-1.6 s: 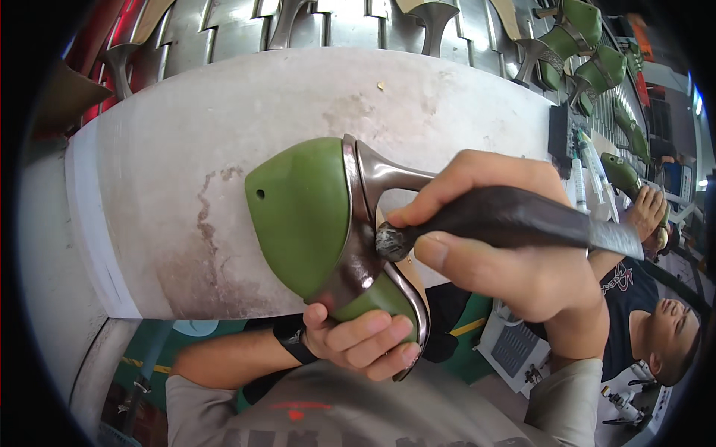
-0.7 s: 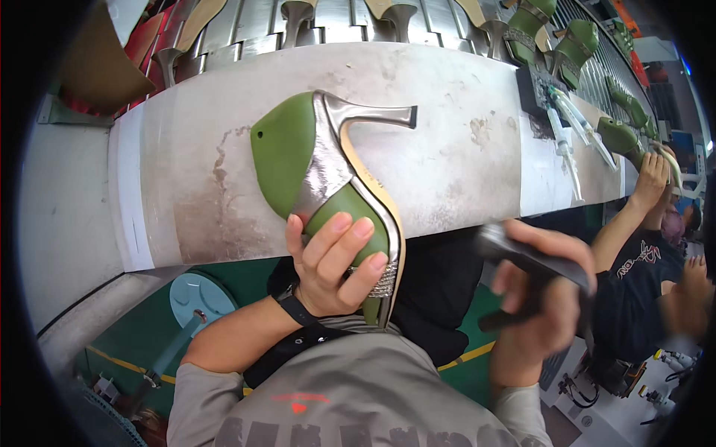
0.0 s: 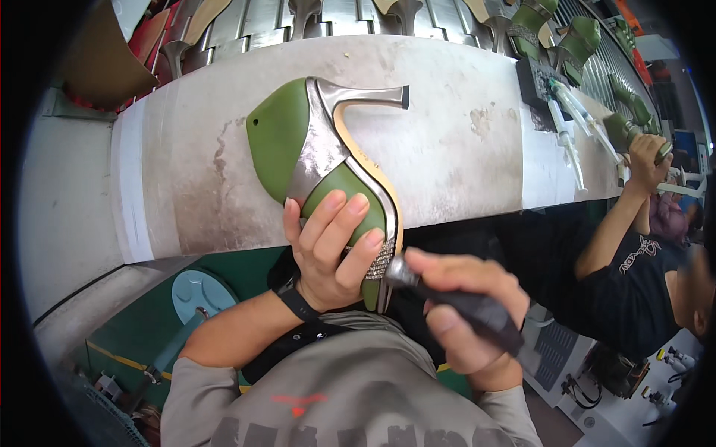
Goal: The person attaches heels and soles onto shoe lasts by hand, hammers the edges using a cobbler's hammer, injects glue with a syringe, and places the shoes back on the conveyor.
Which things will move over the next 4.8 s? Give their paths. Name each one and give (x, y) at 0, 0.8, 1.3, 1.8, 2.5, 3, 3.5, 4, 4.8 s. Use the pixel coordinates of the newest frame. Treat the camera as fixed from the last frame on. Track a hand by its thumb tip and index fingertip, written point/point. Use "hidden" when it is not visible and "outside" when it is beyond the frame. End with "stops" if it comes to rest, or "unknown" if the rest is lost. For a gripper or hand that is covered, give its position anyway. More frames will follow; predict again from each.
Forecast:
cobbler's hammer: (464, 307) (439, 131) stops
green shoe last with metallic sandal upper: (330, 179) (215, 137) outside outside stops
green shoe last with metallic sandal upper: hidden outside outside outside outside outside (308, 21) (198, 193) (189, 82)
tan sole with metallic high heel: (483, 16) (483, 16) (483, 16) (483, 16) outside outside (454, 18) (315, 188) (306, 76)
left hand: (375, 237)/(375, 230) (92, 201)/(129, 121) (287, 229)/(276, 184) (276, 158)/(287, 151) (265, 222)/(258, 210) (269, 223)/(260, 214) (267, 201)/(236, 173) (214, 180)/(175, 146) (160, 77)/(207, 26)
right hand: (425, 307)/(434, 256) (427, 143)/(362, 136) outside outside outside outside (392, 33)/(366, 39) (302, 159)/(271, 187) (374, 102)/(315, 124)

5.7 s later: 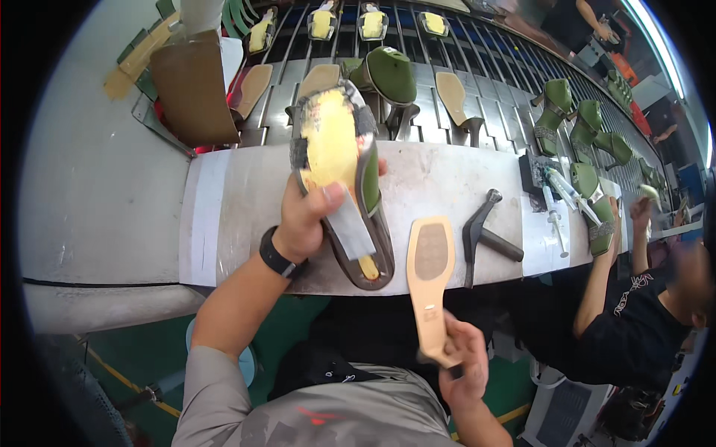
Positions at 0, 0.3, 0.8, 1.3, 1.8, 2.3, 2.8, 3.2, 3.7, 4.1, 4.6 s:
green shoe last with metallic sandal upper: (341, 179) (365, 221) (411, 258) (382, 294) (378, 312) (384, 331) (421, 273) (442, 280) (389, 324) (349, 332) (352, 318)
tan sole with metallic high heel: (431, 285) (448, 296) (422, 327) (412, 341) (411, 351) (446, 344) (485, 281) (498, 273) (419, 367) (336, 406) (304, 353)
left hand: (337, 183)/(362, 140) (336, 239)/(377, 140) (407, 279)/(435, 186) (415, 394)/(447, 246) (413, 398)/(443, 268) (439, 381)/(475, 247) (448, 145)/(500, 167) (504, 206)/(502, 146) (381, 364)/(436, 260) (297, 376)/(296, 340) (307, 264)/(293, 241)
right hand: (461, 344)/(461, 317) (437, 323)/(423, 311) (412, 360)/(381, 354) (400, 374)/(381, 375) (398, 383)/(383, 393) (435, 370)/(405, 369) (494, 293)/(444, 281) (513, 270)/(462, 265) (425, 384)/(418, 391) (339, 413)/(360, 413) (335, 384)/(358, 385)

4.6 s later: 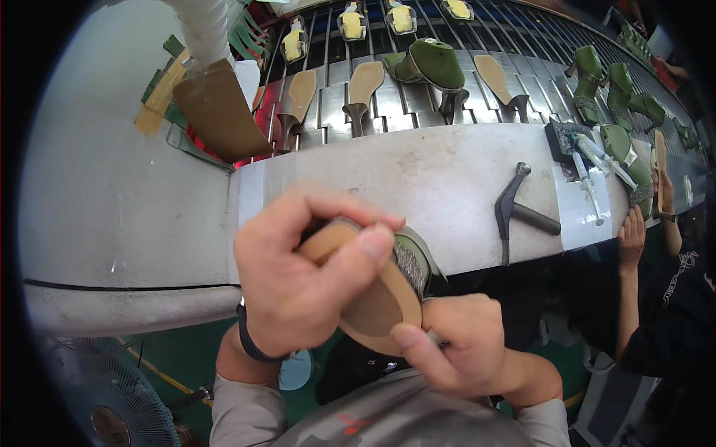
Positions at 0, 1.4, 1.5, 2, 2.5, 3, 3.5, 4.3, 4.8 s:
green shoe last with metallic sandal upper: (408, 266) (427, 194) (432, 200) (445, 239) (406, 235) (389, 215) (384, 208) (408, 229) (407, 230)
tan sole with metallic high heel: (371, 296) (399, 218) (401, 208) (456, 245) (423, 224) (411, 221) (403, 210) (437, 213) (438, 215)
left hand: (374, 220)/(362, 208) (367, 95)/(398, 79) (375, 92)/(406, 77) (459, 116)/(505, 129) (348, 126)/(388, 146) (364, 132)/(423, 162) (355, 132)/(422, 164) (428, 137)/(432, 149) (424, 138)/(423, 146)
right hand: (395, 325)/(414, 329) (410, 246)/(412, 280) (418, 234)/(409, 272) (506, 204)/(491, 177) (471, 292)/(469, 260) (430, 212)/(416, 183) (425, 208)/(412, 186) (434, 167)/(447, 157) (436, 190)/(443, 163)

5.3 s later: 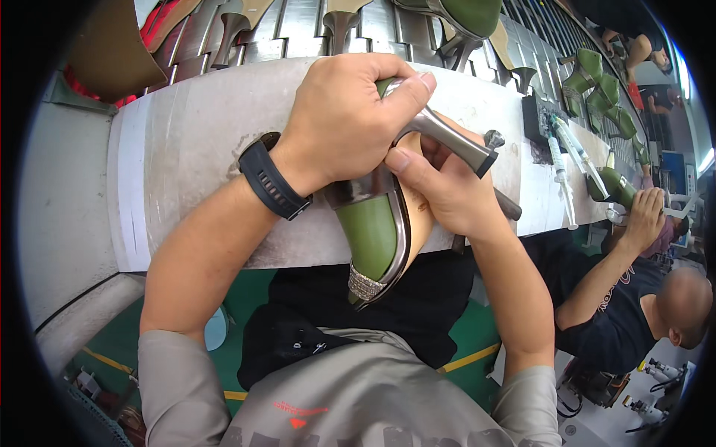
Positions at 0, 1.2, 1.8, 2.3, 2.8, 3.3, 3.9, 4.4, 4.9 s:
green shoe last with metallic sandal upper: (371, 207) (359, 209) (339, 192) (325, 189) (306, 183) (362, 261) (344, 349) (350, 349) (353, 345)
tan sole with metallic high heel: (416, 196) (402, 192) (345, 234) (331, 235) (316, 243) (394, 296) (378, 338) (387, 339) (391, 337)
left hand: (421, 81)/(405, 89) (410, 80)/(395, 84) (325, 262)/(305, 181) (326, 264)/(309, 193) (328, 258)/(309, 178) (352, 366)/(314, 274) (337, 411)/(334, 313) (342, 413)/(337, 314) (347, 393)/(336, 316)
right hand: (387, 155)/(389, 142) (379, 185)/(379, 146) (377, 235)/(379, 146) (365, 223)/(372, 162) (343, 241)/(348, 218) (378, 307)/(344, 252) (360, 408)/(325, 360) (351, 411)/(333, 371) (368, 394)/(339, 335)

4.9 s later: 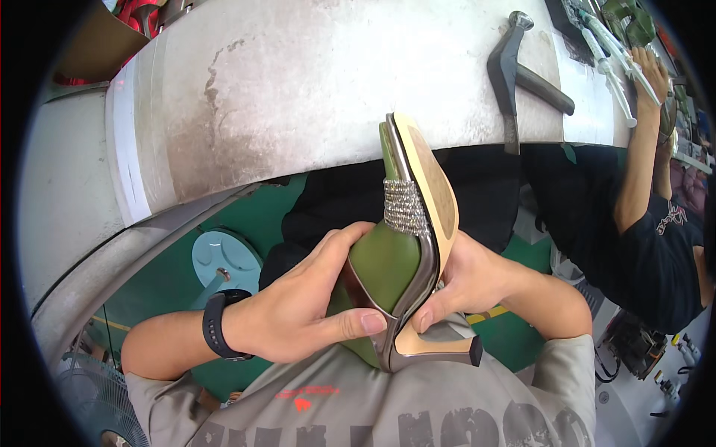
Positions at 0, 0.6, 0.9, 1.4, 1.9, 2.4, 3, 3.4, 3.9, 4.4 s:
cobbler's hammer: (509, 73) (509, 73) (509, 73) (505, 74) (492, 115) (506, 23) outside (441, 119) (357, 179) (327, 201)
green shoe last with metallic sandal upper: (392, 259) (395, 254) (376, 169) (324, 41) (315, 31) (307, 18) (303, 16) (293, 27) (265, 45) (261, 47)
tan sole with metallic high heel: (437, 246) (440, 237) (427, 192) (361, 61) (356, 48) (356, 36) (350, 24) (341, 22) (279, 84) (273, 74)
left hand: (383, 322)/(370, 227) (394, 323)/(371, 222) (365, 222)/(338, 121) (353, 67)/outside (353, 57)/outside (353, 67)/outside (342, 64)/outside (331, 59)/outside (280, 40)/outside (270, 34)/outside
right hand: (410, 322)/(374, 249) (394, 334)/(369, 250) (347, 259)/(336, 176) (535, 69)/(504, 21) (484, 97)/(478, 42) outside outside (347, 93)/(369, 27) (292, 148)/(297, 77) (264, 178)/(249, 113)

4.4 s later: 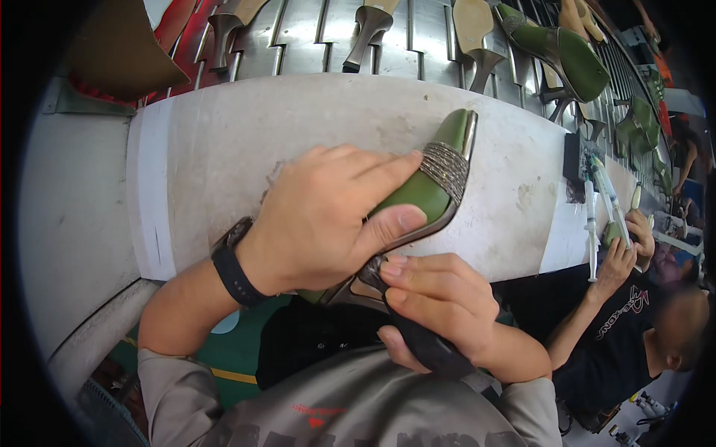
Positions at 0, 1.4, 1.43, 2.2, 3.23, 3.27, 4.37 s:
cobbler's hammer: (420, 333) (522, 171) (523, 173) outside (429, 331) (429, 329) (432, 396)
green shoe last with metallic sandal upper: (392, 207) (404, 199) (402, 200) (372, 391) (293, 251) (293, 249) (302, 245)
tan sole with metallic high heel: (403, 244) (454, 220) (453, 218) (473, 393) (342, 241) (343, 239) (348, 231)
left hand: (409, 209)/(412, 150) (445, 231)/(475, 141) (440, 230)/(469, 139) (476, 368)/(581, 350) (347, 299)/(333, 294) (348, 299)/(332, 295) (353, 322)/(355, 325)
right hand: (384, 317)/(394, 283) (514, 133)/(503, 127) (517, 136)/(506, 129) outside (412, 333)/(403, 306) (413, 332)/(404, 304) (385, 399)/(406, 362)

